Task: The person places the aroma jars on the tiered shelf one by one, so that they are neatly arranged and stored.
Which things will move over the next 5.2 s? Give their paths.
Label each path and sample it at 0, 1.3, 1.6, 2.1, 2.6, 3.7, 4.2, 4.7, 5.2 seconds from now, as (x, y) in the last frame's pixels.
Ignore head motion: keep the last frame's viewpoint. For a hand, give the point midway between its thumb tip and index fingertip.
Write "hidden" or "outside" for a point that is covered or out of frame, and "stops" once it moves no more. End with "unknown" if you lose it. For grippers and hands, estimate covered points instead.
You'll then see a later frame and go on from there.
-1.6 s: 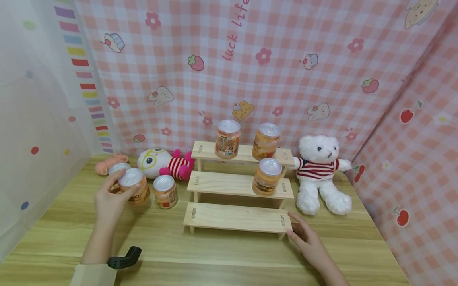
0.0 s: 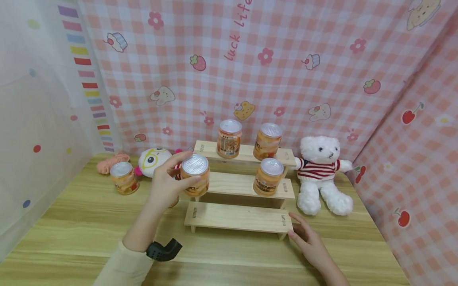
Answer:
orange aroma jar with silver lid: (195, 176) (227, 172) stops
left hand: (197, 163) (230, 161) (229, 161) (226, 160) (203, 163) (166, 175) (168, 180) stops

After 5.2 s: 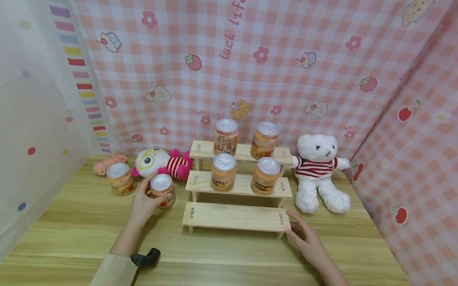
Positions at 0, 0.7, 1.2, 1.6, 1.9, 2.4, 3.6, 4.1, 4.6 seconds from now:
orange aroma jar with silver lid: (163, 191) (158, 183) (163, 183) (180, 190) (193, 197) (220, 207) (261, 211) stops
left hand: (166, 181) (162, 173) (167, 173) (183, 181) (195, 187) (223, 197) (263, 202) (265, 204) (266, 203)

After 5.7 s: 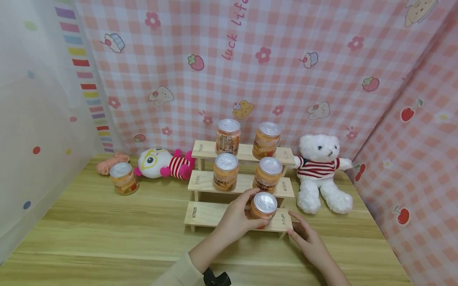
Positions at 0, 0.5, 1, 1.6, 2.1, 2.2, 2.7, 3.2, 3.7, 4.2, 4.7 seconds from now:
left hand: (262, 202) (262, 202) (242, 200) (177, 189) (138, 174) (134, 173) (126, 167) (125, 171) (126, 171) (125, 173) (124, 178)

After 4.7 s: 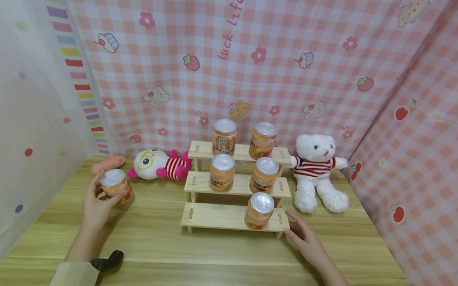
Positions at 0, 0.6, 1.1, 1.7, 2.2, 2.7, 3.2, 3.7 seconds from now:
orange aroma jar with silver lid: (117, 187) (131, 194) (149, 202) (176, 205) (198, 206) (215, 204) (219, 207) (219, 208)
left hand: (119, 179) (131, 187) (150, 195) (177, 199) (199, 200) (215, 197) (220, 200) (220, 202)

